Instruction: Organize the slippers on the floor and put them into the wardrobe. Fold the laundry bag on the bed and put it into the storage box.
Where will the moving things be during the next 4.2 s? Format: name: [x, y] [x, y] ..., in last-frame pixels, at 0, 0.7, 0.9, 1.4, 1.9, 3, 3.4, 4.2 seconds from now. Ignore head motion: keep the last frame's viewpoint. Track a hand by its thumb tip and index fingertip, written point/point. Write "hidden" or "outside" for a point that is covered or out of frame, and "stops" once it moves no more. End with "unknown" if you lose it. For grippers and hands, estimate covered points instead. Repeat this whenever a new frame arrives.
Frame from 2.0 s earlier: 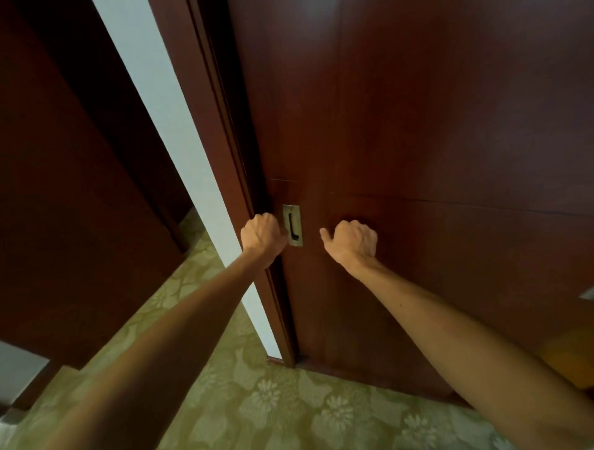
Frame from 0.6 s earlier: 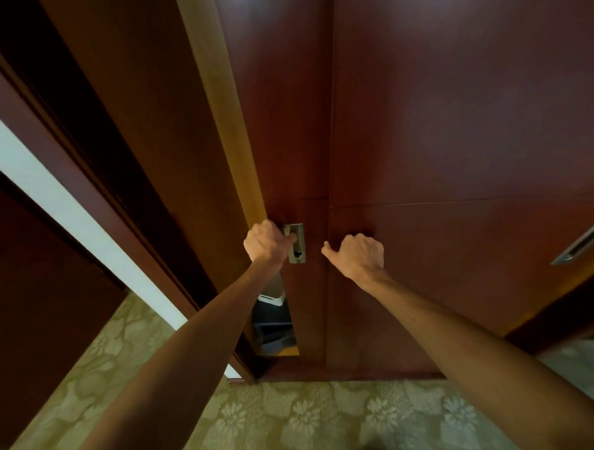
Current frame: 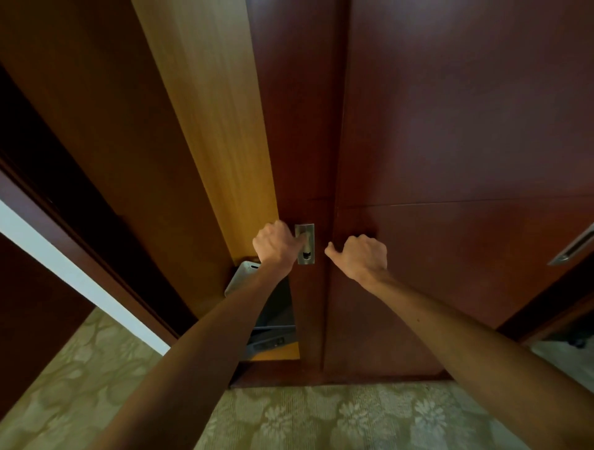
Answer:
dark red wooden sliding door: [305, 181] [347, 181] [350, 184] [352, 188] [360, 203] hidden hidden hidden
left hand: [304, 231]/[285, 240] [351, 230]/[329, 237] [361, 230]/[336, 238] [357, 240]/[333, 251] [366, 343]/[357, 351] outside unknown
right hand: [329, 240]/[350, 266] [367, 239]/[391, 265] [364, 240]/[389, 264] [368, 240]/[391, 269] [395, 356]/[395, 366] outside unknown

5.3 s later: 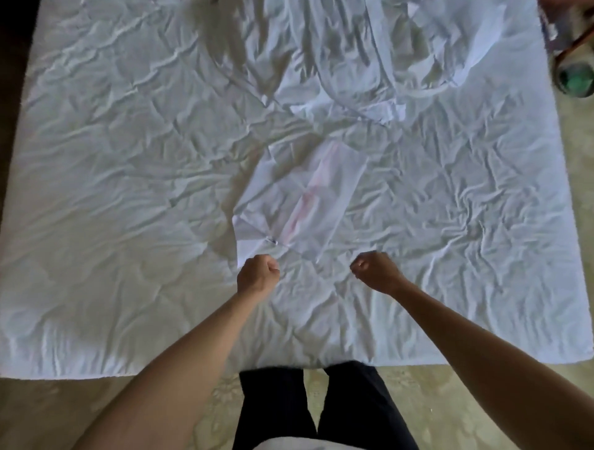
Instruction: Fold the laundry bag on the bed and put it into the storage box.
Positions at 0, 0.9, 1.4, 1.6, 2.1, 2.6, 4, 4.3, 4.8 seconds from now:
white mesh laundry bag with pink zipper: [297, 198] [307, 193] [344, 131] [364, 62] [341, 131] [314, 195] [313, 173] [311, 160] [308, 164]
left hand: [272, 270]/[279, 268] [298, 232]/[306, 222] [271, 73]/[276, 66] outside [267, 177]/[277, 166] [272, 268]/[275, 256] [254, 186]/[250, 198] [254, 139]/[252, 151] [257, 148]/[249, 156]
right hand: [356, 269]/[353, 275] [370, 157]/[369, 166] [459, 30]/[446, 51] outside [426, 151]/[415, 165] [377, 246]/[375, 252] [383, 182]/[380, 186] [367, 129]/[365, 139] [271, 200]/[274, 175]

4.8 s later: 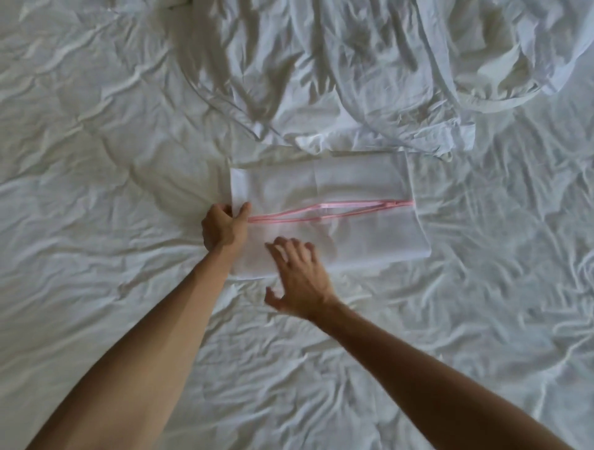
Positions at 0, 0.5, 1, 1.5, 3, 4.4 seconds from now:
white mesh laundry bag with pink zipper: [325, 215] [325, 255] [325, 264] [357, 249] [372, 294] hidden
left hand: [247, 201]/[236, 211] [244, 260]/[239, 280] [237, 259]/[240, 276] [390, 217]/[386, 224] [342, 287]/[318, 280] unknown
right hand: [268, 287]/[271, 245] [273, 328]/[267, 327] [268, 321]/[265, 318] [413, 286]/[407, 301] [404, 273]/[425, 264] unknown

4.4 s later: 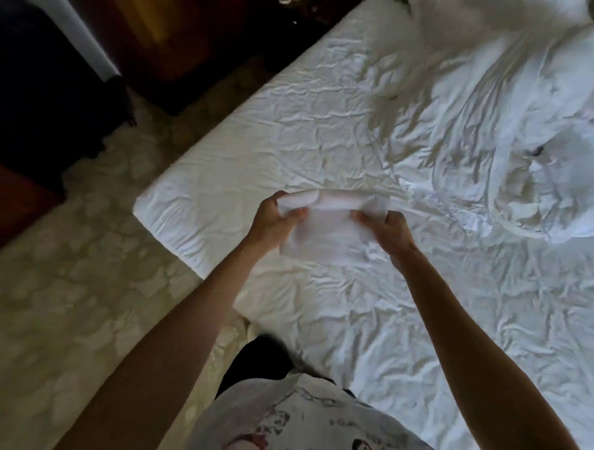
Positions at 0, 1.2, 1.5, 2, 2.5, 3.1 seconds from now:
white mesh laundry bag with pink zipper: [332, 226] outside outside outside outside outside
left hand: [307, 211]/[298, 206] outside outside outside outside outside
right hand: [353, 216]/[358, 227] outside outside outside outside outside

